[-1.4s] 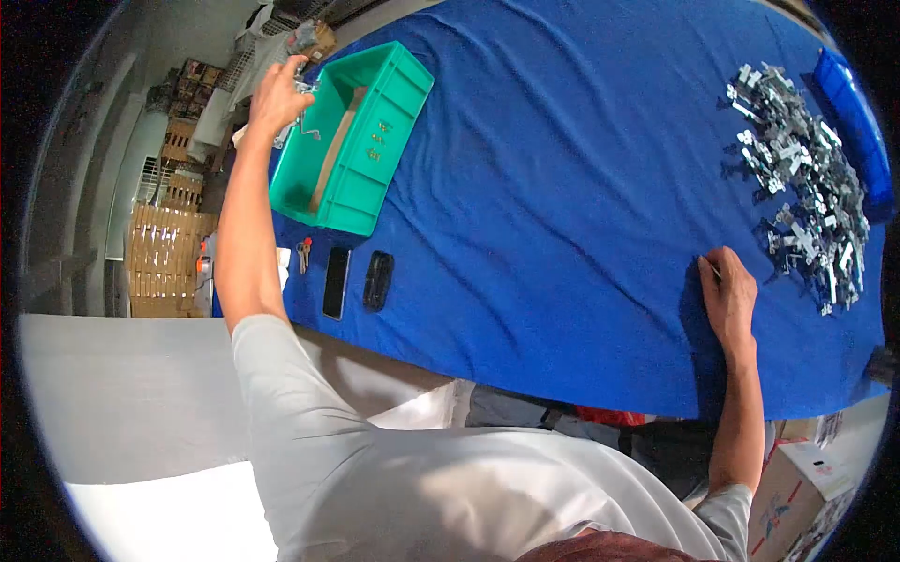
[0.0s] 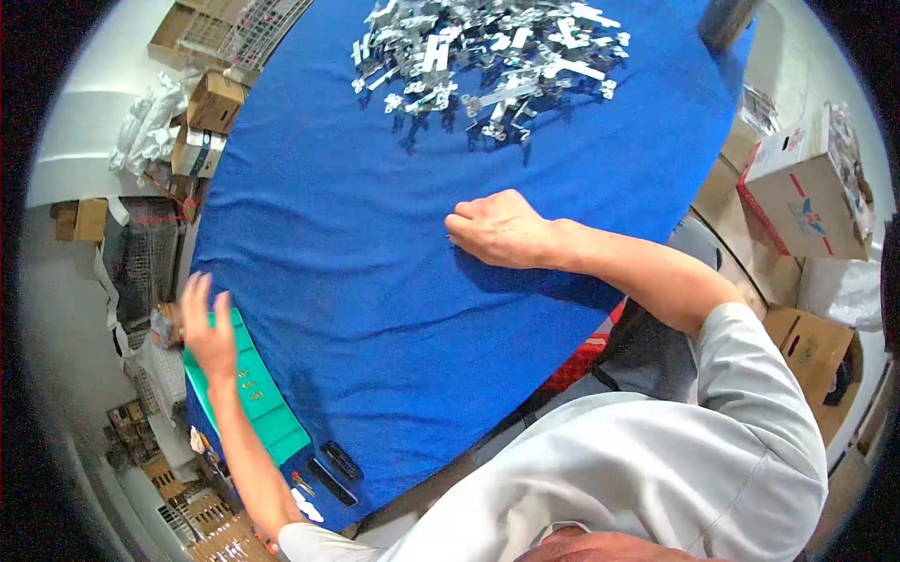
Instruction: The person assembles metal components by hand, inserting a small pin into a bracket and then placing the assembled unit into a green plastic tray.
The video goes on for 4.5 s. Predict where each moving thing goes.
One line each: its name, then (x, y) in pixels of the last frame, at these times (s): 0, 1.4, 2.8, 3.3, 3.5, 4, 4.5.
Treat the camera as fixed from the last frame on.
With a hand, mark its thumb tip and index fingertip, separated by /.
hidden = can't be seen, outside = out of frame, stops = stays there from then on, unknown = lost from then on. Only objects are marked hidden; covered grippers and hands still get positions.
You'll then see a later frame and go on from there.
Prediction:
metal bracket with wire arm: (503, 94) (503, 94) (503, 94) (508, 79) (483, 60) (423, 236) (433, 263)
left hand: (223, 301)/(211, 281) outside (475, 124)/(467, 95) (499, 88)/(505, 69) (474, 88)/(473, 55) (421, 224)/(410, 202) (421, 228)/(415, 222)
right hand: (459, 239)/(468, 231) (457, 238)/(467, 228) (464, 243)/(461, 235) (463, 236)/(452, 225) (464, 233)/(451, 223) (456, 197)/(459, 187) (453, 207)/(457, 200)

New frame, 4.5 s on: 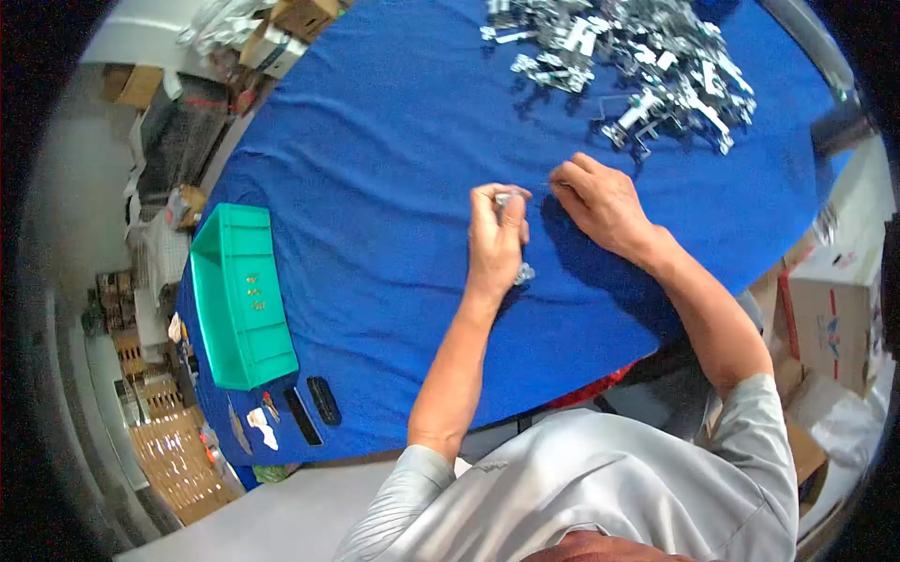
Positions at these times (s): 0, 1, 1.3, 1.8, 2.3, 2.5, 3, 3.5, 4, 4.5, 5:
thin metal pin: (552, 182) (538, 199) (537, 201) (540, 203) (537, 204) (545, 203) (538, 207) (537, 206) (548, 204) (547, 204) (538, 203)
left hand: (519, 197)/(510, 188) (512, 209)/(514, 195) (511, 209)/(514, 195) (519, 213)/(516, 196) stops
right hand: (556, 189)/(560, 184) (550, 209)/(552, 199) (549, 211)/(551, 201) (548, 213)/(556, 208) (545, 213)/(548, 202) (545, 210)/(549, 201) (542, 211)/(551, 207) (542, 209)/(562, 208) stops

